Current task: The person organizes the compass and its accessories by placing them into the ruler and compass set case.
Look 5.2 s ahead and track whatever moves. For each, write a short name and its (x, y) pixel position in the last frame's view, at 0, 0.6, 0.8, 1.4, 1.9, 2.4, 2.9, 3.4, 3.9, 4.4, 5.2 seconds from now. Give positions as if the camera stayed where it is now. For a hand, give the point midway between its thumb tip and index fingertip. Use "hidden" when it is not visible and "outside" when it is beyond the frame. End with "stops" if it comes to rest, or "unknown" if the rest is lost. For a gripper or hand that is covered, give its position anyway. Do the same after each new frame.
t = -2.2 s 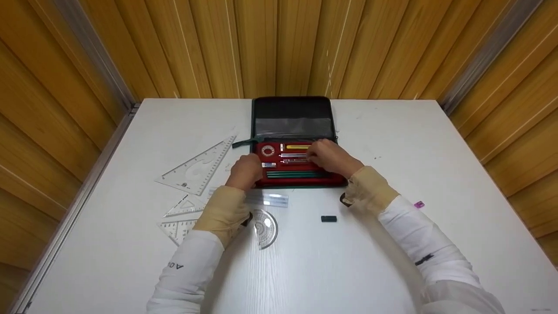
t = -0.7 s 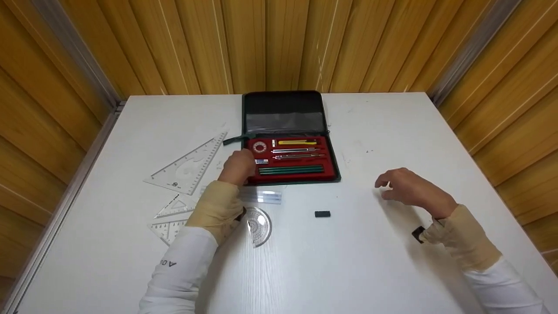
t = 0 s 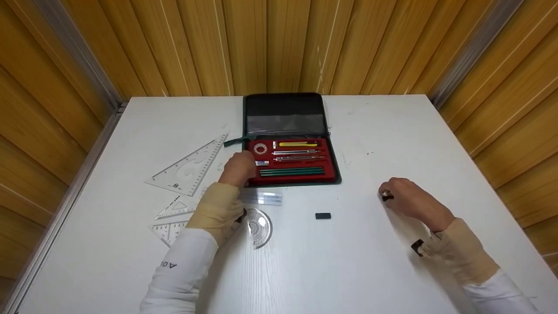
small black compass attachment: (386, 195) (384, 196) (382, 195) (365, 181) (352, 159) (325, 150) (303, 151) (284, 154) (277, 157) (277, 159) hidden
right hand: (388, 202) (389, 203) (387, 201) (370, 186) (353, 166) (328, 157) (304, 157) (289, 160) (283, 164) (283, 165) (286, 170)

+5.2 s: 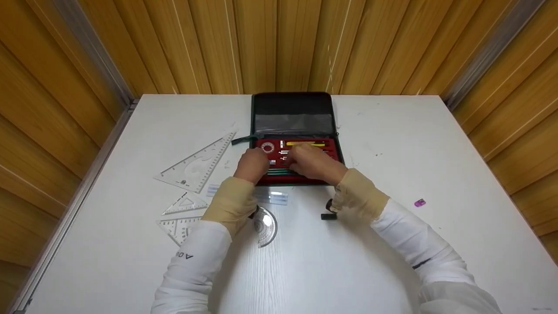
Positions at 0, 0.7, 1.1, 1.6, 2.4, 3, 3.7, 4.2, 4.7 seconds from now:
dark rectangular lead case: (329, 216) (329, 218) (325, 219) (328, 202) (321, 153) (303, 155) (299, 158) (297, 160) hidden
right hand: (293, 170) (332, 226) (329, 227) (331, 209) (324, 158) (307, 160) (303, 162) stops

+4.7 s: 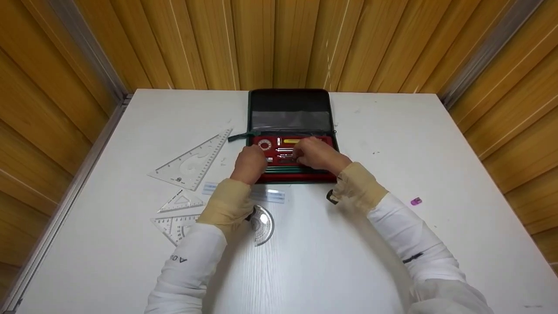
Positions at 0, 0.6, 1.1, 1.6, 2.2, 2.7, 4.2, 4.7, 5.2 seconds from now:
small purple pencil sharpener: (416, 201) (416, 201) (416, 201) (416, 201) (415, 201) (415, 200) (397, 160) (367, 144) hidden
right hand: (300, 162) (300, 161) (324, 162) (379, 177) (410, 200) (417, 206) (401, 166) (372, 150) unknown

